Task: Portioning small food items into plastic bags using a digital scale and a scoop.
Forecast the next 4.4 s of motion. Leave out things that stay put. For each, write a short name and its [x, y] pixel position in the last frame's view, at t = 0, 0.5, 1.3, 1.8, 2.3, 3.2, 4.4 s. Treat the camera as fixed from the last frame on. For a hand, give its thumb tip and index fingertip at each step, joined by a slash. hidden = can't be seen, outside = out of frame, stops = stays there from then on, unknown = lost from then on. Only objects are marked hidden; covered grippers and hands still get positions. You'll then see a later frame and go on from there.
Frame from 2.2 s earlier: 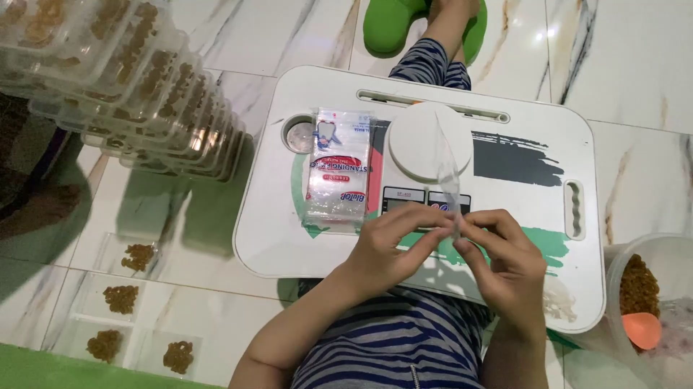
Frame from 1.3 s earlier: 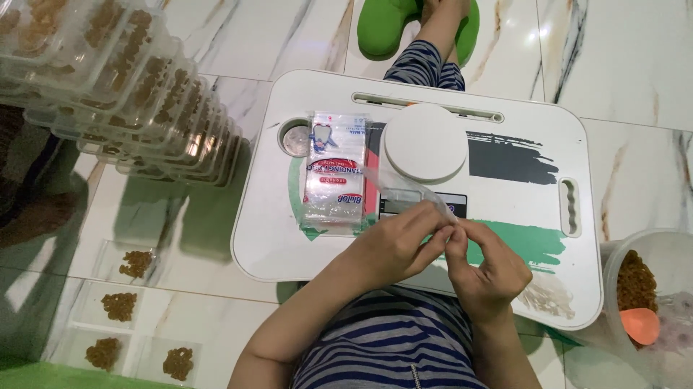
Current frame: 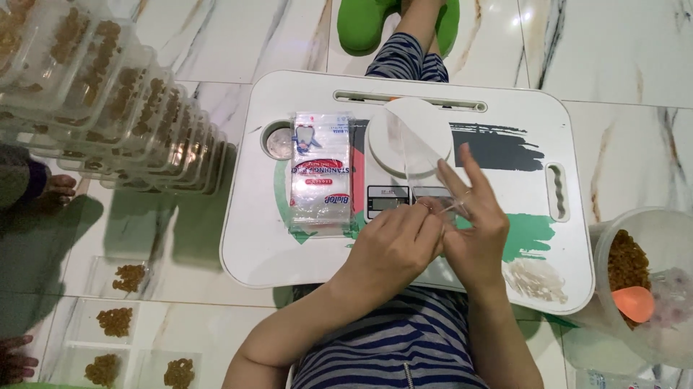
clear plastic zip pouch: [417, 168] [441, 176] [439, 181] [434, 184] [428, 184] [422, 193] [437, 185]
left hand: [438, 223]/[426, 226] [389, 158]/[392, 145] [380, 159]/[383, 145] [389, 159]/[387, 151] [385, 159]/[381, 146] [379, 147]/[379, 148] [385, 183]/[384, 175]
right hand: [428, 196]/[441, 163] [460, 221]/[466, 169] [454, 227]/[458, 176] [449, 232]/[457, 177] [447, 230]/[451, 176] [441, 231]/[445, 180] [460, 221]/[462, 170]

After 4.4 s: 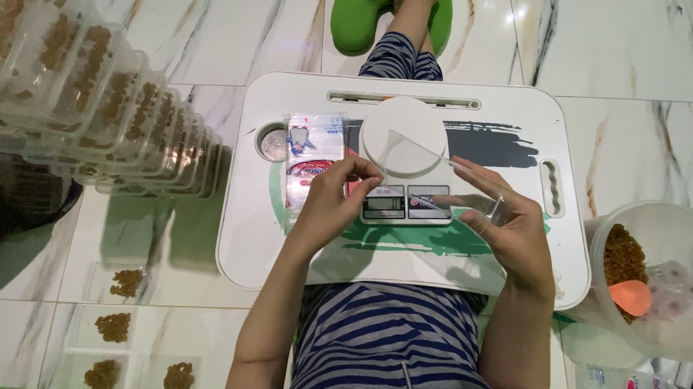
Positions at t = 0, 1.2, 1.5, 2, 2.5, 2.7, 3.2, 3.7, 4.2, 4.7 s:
clear plastic zip pouch: [433, 184] [401, 207] [381, 213] [393, 212] [396, 211] [395, 212] [397, 216] [400, 216] [424, 223] [432, 218]
orange plastic scoop: [630, 296] [630, 296] [614, 294] [640, 270] [626, 266] [627, 260] [623, 258] [656, 265] [571, 205] [505, 195]
left hand: [381, 183]/[380, 174] [417, 229]/[425, 183] [399, 218]/[388, 180] [411, 243]/[384, 167] [414, 233]/[392, 166] [413, 234]/[393, 169] [410, 234]/[401, 176] [414, 227]/[409, 175] [446, 238]/[429, 177] [455, 236]/[436, 184]
right hand: [456, 220]/[458, 168] [616, 217]/[567, 206] [625, 266]/[628, 293] [641, 305]/[635, 298] [633, 290]/[620, 295] [629, 289]/[643, 305] [641, 290]/[627, 302] [681, 307]/[660, 316] [645, 264]/[616, 243] [562, 260]/[556, 224]

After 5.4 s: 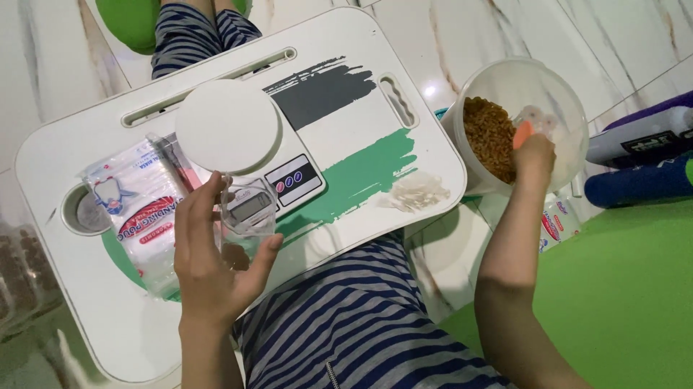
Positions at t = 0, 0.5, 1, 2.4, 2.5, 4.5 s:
clear plastic zip pouch: [245, 221] [250, 223] [252, 225] [257, 222] [267, 219] [257, 121]
orange plastic scoop: [523, 135] [478, 124] [489, 131] [498, 121] [502, 120] hidden
left hand: [275, 231]/[217, 180] [280, 234]/[224, 185] [281, 235]/[229, 186] [289, 231]/[240, 182] [296, 229]/[251, 185] [110, 219]/[106, 200]
right hand: [521, 152]/[528, 150] [492, 149]/[498, 166] [516, 154]/[510, 166] [529, 154]/[515, 146] [542, 151]/[520, 149] unknown

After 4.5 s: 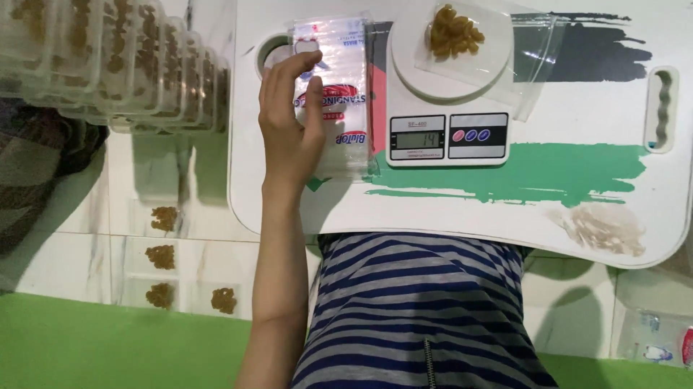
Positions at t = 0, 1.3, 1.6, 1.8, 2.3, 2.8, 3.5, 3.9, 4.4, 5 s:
clear plastic zip pouch: [482, 49] [482, 49] [482, 49] [482, 49] [482, 49] [482, 49] [508, 46] [509, 38] [480, 54] [480, 54]
orange plastic scoop: hidden hidden outside outside outside outside outside [662, 19] outside outside
left hand: [312, 80]/[317, 59] [368, 131]/[340, 73] [372, 137]/[338, 79] [371, 137]/[337, 80] [365, 138]/[329, 81] [508, 140]/[554, 6] [529, 106]/outside [529, 103]/outside [495, 105]/outside [350, 148]/[326, 97]

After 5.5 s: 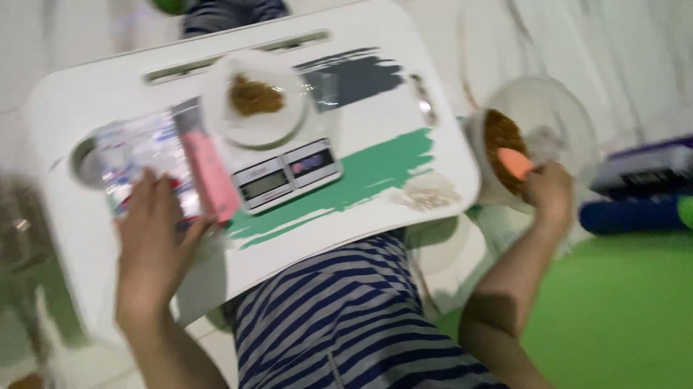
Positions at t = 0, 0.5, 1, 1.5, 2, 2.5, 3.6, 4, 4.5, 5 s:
clear plastic zip pouch: [276, 97] [276, 97] [285, 93] [287, 166] [244, 133] [254, 140] [250, 154] [255, 159] [268, 167] [272, 165]
left hand: [207, 216]/[173, 181] [213, 211]/[164, 172] [240, 196]/[170, 145] [286, 233]/[290, 205] [265, 198]/[253, 180] [275, 194]/[270, 177] [260, 181]/[258, 177] [273, 179]/[267, 171] [284, 182]/[279, 166] [284, 179]/[280, 162]
right hand: [532, 186]/[527, 185] [429, 118]/[414, 121] [321, 91]/[326, 82] [320, 134]/[313, 77] [270, 203]/[273, 186] [272, 190]/[272, 180] [266, 180]/[267, 186] [269, 182]/[275, 192] [285, 182]/[291, 173] [279, 178]/[280, 170]

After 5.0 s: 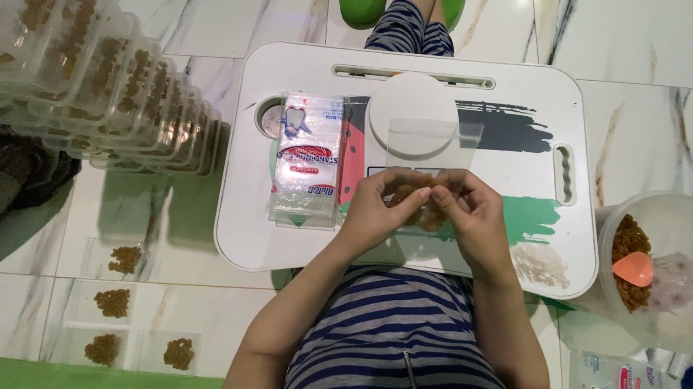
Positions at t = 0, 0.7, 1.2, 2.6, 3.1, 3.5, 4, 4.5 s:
clear plastic zip pouch: [430, 176] [445, 201] [418, 158] [158, 311] [151, 313] [149, 316] [163, 316] [163, 316]
left hand: [428, 192]/[429, 177] [452, 228]/[448, 202] [417, 212]/[409, 181] [179, 310]/[151, 330] [188, 303]/[168, 297] [183, 304]/[159, 299] [212, 220]/[213, 197] [253, 221]/[269, 191]
right hand: [428, 189]/[427, 184] [456, 155]/[454, 153] [431, 194]/[448, 141] unknown

